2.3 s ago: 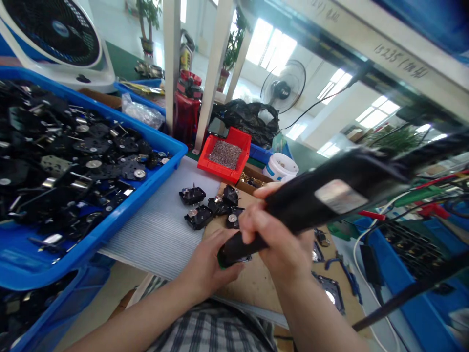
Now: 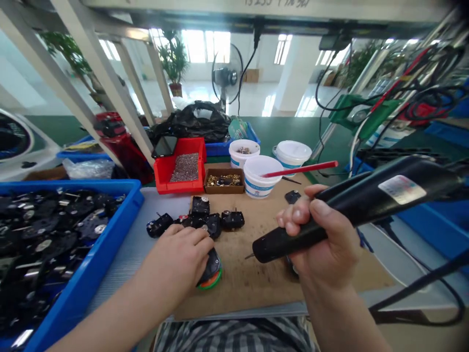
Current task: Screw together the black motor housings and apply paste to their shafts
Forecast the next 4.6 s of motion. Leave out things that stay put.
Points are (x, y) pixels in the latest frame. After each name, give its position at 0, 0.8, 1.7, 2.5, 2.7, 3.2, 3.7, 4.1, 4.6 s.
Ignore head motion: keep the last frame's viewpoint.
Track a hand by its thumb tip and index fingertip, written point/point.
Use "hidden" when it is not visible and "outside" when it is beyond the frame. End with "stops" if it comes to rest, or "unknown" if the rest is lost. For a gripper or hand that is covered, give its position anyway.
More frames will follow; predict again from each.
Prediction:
black electric screwdriver: (355, 203) (388, 217) (382, 218) (266, 190) (239, 189) (225, 191) (209, 198) (219, 195) hidden
black motor housing: (210, 265) (202, 268) (211, 264) (210, 265) (212, 264) (215, 264) (215, 266) (212, 268) (260, 251)
left hand: (203, 250)/(208, 253) (202, 244)/(205, 254) (213, 248)/(214, 249) (220, 280)/(209, 241) (219, 275)/(211, 247) (220, 275)/(212, 251) (220, 273)/(213, 252) (217, 275)/(212, 249) (256, 262)/(262, 241)
right hand: (314, 203)/(310, 193) (336, 214)/(332, 202) (328, 216)/(329, 205) (226, 202)/(232, 187) (202, 204)/(207, 186) (191, 211)/(197, 198) (175, 227)/(179, 217) (191, 212)/(198, 195) unknown

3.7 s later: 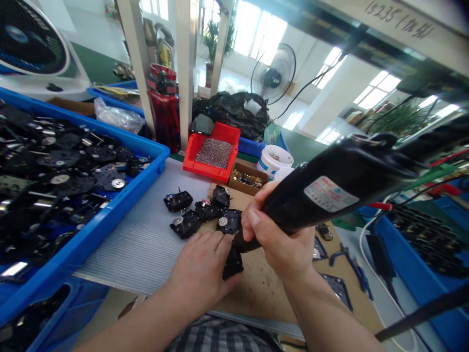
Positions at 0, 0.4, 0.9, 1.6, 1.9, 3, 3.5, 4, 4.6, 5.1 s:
black electric screwdriver: (311, 198) (325, 198) hidden hidden hidden (273, 206) (259, 219) (251, 211) (337, 193) (328, 193)
black motor housing: (232, 261) (228, 261) (271, 259) (253, 239) stops
black motor housing: hidden hidden (316, 285) (322, 285) (242, 252) (227, 267) (225, 268) (224, 270) (231, 257) (231, 257)
left hand: (236, 269)/(233, 246) (233, 270)/(232, 243) (268, 269)/(280, 252) (317, 298)/(310, 248) (241, 264)/(249, 213) (234, 275)/(234, 244) unknown
right hand: (245, 212)/(255, 204) (280, 205)/(289, 189) unknown

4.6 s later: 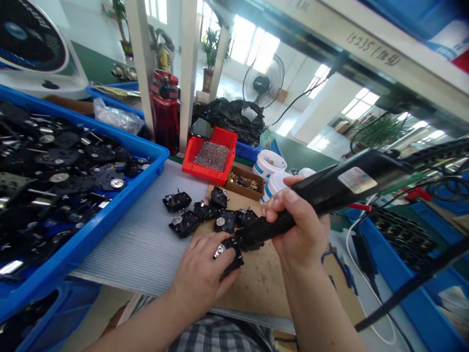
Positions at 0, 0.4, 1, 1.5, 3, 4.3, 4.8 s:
black electric screwdriver: (322, 194) (316, 193) (299, 192) (343, 208) (331, 211) outside outside
black motor housing: (229, 255) (229, 255) (230, 255) (228, 257) (231, 257) (278, 244) (265, 220)
left hand: (234, 264)/(233, 257) (233, 263)/(233, 257) (234, 263)/(234, 257) (233, 261)/(234, 256) (235, 263)/(233, 257) (282, 249)/(302, 233) (330, 250)/(303, 218)
right hand: (283, 192)/(287, 183) (264, 200)/(273, 193) (249, 204)/(259, 196) (299, 209)/(299, 196) (281, 216)/(288, 208) unknown

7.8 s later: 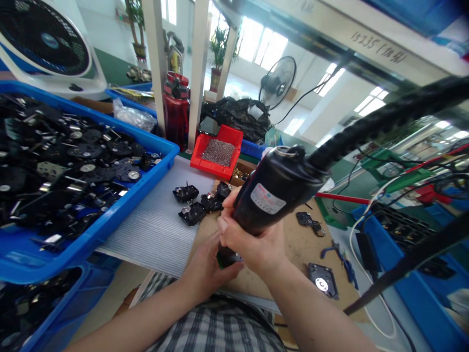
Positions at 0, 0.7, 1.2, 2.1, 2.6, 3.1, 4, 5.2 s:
black electric screwdriver: (265, 198) (357, 207) (358, 208) (343, 212) (414, 227) (418, 250) (396, 253) (386, 248)
black motor housing: hidden (241, 247) (242, 247) (243, 247) (254, 248) (269, 248) (289, 254) (284, 252)
right hand: (216, 222)/(227, 209) (313, 207)/(315, 197) (311, 208)/(311, 198) (280, 221)/(292, 212) (359, 217)/(356, 207) (375, 237)/(369, 225) (367, 244)/(363, 234) (355, 240)/(355, 230)

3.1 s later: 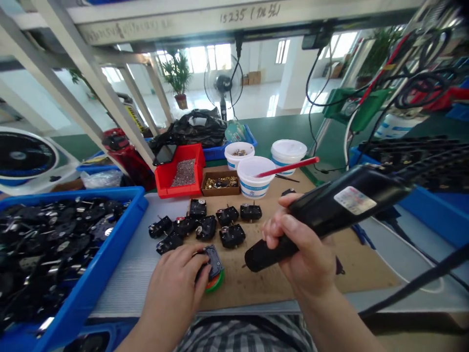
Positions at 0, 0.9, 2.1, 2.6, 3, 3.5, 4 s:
black electric screwdriver: (326, 212) (326, 218) (314, 218) (267, 190) (221, 190) (215, 190) (203, 195)
black motor housing: (210, 263) (209, 267) (210, 267) (208, 268) (213, 269) stops
left hand: (205, 264)/(209, 264) (215, 248)/(214, 255) (214, 249)/(211, 257) (218, 281)/(206, 250) (215, 278)/(209, 253) (217, 278)/(210, 253) (220, 278)/(210, 254)
right hand: (283, 216)/(283, 202) (287, 223)/(289, 211) (274, 224)/(278, 211) (225, 207)/(231, 191) (192, 207)/(197, 192) (187, 211)/(191, 198) (175, 226)/(179, 216)

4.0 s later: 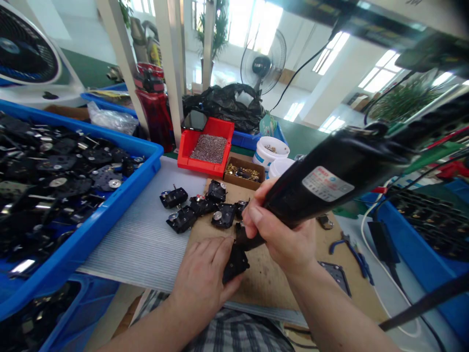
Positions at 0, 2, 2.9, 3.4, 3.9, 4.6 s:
black electric screwdriver: (315, 189) outside (270, 209) (234, 213) (239, 214) (356, 200)
black motor housing: (234, 263) (290, 239) (290, 239) (290, 239) (290, 239) hidden
black motor housing: (337, 279) (221, 245) (231, 267) (223, 276) (228, 269) (234, 261)
left hand: (236, 271)/(233, 245) (223, 260)/(231, 214) (236, 278)/(237, 247) (240, 281)/(238, 251) unknown
right hand: (246, 210)/(258, 200) outside (195, 227)/(217, 197) (166, 263)/(193, 246) (179, 252)/(194, 226) (298, 199)/(299, 187)

